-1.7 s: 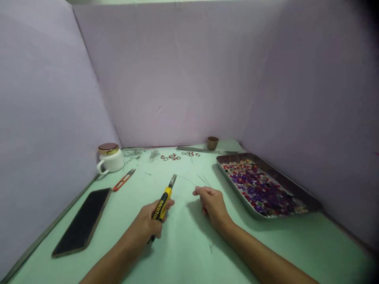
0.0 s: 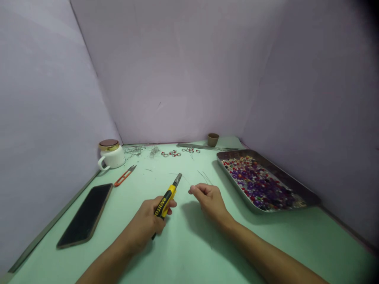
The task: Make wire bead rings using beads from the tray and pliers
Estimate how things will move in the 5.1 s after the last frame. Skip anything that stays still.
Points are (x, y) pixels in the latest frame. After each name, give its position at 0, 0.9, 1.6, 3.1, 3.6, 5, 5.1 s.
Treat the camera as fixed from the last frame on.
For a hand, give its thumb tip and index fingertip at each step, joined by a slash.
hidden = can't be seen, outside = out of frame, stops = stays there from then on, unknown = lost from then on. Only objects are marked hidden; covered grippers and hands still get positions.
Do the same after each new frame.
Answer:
long thin silver wire: (194, 192) (208, 206) (207, 208) (202, 202) (201, 200) (197, 194) (197, 194)
left hand: (160, 227)/(175, 205) (155, 235)/(168, 222) (154, 228)/(165, 217) (157, 229)/(171, 216) (160, 231)/(173, 215) (159, 236)/(171, 222) (159, 236)/(171, 222)

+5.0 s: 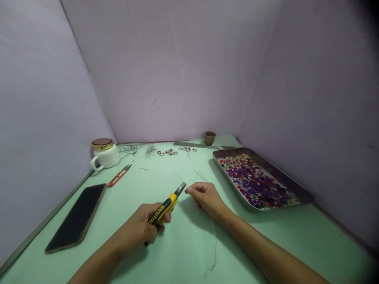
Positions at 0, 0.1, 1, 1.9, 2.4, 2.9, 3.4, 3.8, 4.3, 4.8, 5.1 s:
yellow and black pliers: (166, 207) (166, 207) (161, 201) (158, 199) (165, 207) (165, 206) (159, 202) (163, 206) stops
left hand: (152, 238)/(165, 223) (152, 238)/(165, 224) (145, 234)/(158, 220) (144, 227)/(152, 216) (147, 238)/(159, 226) (150, 237)/(158, 225) (145, 231)/(153, 219) (148, 238)/(158, 224) stops
right hand: (186, 189)/(187, 194) (186, 189)/(187, 195) (187, 193)/(186, 196) (188, 195)/(187, 197) (190, 192)/(188, 194) (187, 192)/(188, 196) (187, 192)/(188, 196) (190, 192)/(188, 198) (191, 194)/(189, 198) stops

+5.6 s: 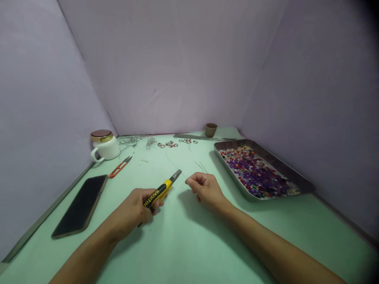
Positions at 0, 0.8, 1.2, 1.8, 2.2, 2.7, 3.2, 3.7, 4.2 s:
long thin silver wire: (185, 181) (186, 174) (182, 174) (177, 169) (177, 170) (179, 172) (177, 170) (177, 170) (172, 166)
left hand: (145, 220)/(153, 209) (149, 224)/(157, 213) (149, 220)/(157, 210) (147, 218)/(154, 206) (147, 221)/(155, 206) (149, 222)/(157, 210) (148, 218)/(155, 207) (151, 225)/(159, 213) (147, 221)/(155, 210)

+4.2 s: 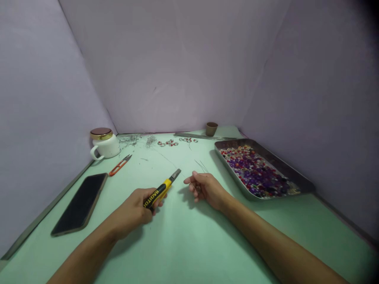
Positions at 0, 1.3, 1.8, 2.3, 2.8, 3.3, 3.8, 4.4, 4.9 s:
yellow and black pliers: (162, 190) (163, 192) (167, 195) (165, 206) (157, 189) (158, 189) (161, 189) stops
long thin silver wire: (173, 164) (174, 166) (174, 165) (182, 169) (225, 158) (218, 209) (216, 214) (212, 216) (207, 218)
left hand: (148, 219)/(155, 208) (147, 220)/(156, 210) (150, 224)/(158, 213) (136, 236)/(146, 220) (137, 229)/(148, 212) (145, 217)/(158, 202) (145, 217)/(159, 202) (145, 215)/(155, 205) (144, 221)/(153, 209)
right hand: (190, 174)/(186, 183) (187, 184)/(188, 187) (187, 184)/(189, 188) (192, 178)/(188, 171) (223, 149)/(222, 145) (190, 178)/(190, 180) (192, 178)/(193, 183) (187, 181)/(190, 185) (188, 180)/(186, 185)

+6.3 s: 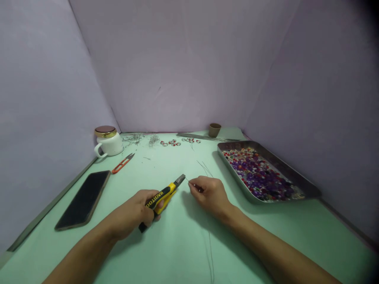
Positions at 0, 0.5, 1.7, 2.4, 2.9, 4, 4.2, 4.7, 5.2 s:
long thin silver wire: (208, 225) (207, 226) (225, 221) (233, 216) (231, 216) (228, 219) (215, 215) (210, 219) (209, 219)
right hand: (193, 185)/(189, 190) (196, 188)/(195, 195) (191, 179)/(190, 182) (195, 188)/(195, 184) (193, 182)/(193, 185) (193, 180)/(192, 183) (192, 178)/(193, 182) (192, 179)/(192, 185) (190, 180)/(191, 186)

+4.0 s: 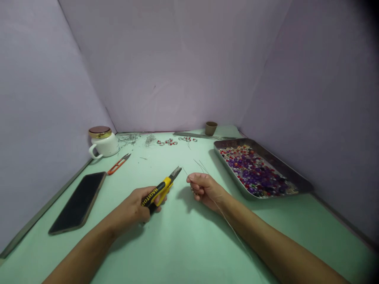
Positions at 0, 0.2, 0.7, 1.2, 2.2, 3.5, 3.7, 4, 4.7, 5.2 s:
yellow and black pliers: (162, 190) (161, 190) (164, 193) (164, 193) (159, 189) (161, 193) (160, 190) (146, 180) (148, 183) (162, 193)
long thin silver wire: (224, 216) (211, 213) (206, 217) (206, 217) (203, 210) (203, 207) (198, 206) (187, 191) (189, 188) (187, 185)
left hand: (147, 219)/(155, 205) (147, 220)/(155, 205) (148, 222)/(157, 208) (150, 221)/(159, 210) (148, 216)/(157, 205) (146, 220)/(155, 210) (144, 217)/(154, 207) (137, 205)/(146, 195) (136, 211)/(147, 196) (145, 221)/(154, 209)
right hand: (189, 179)/(189, 182) (188, 177)/(189, 181) (189, 177)/(189, 184) (187, 179)/(187, 185) (185, 181)/(187, 186) (184, 181)/(186, 185) (185, 179)/(184, 184) (184, 179)/(180, 185) (184, 185)/(185, 189) (184, 184)/(185, 189)

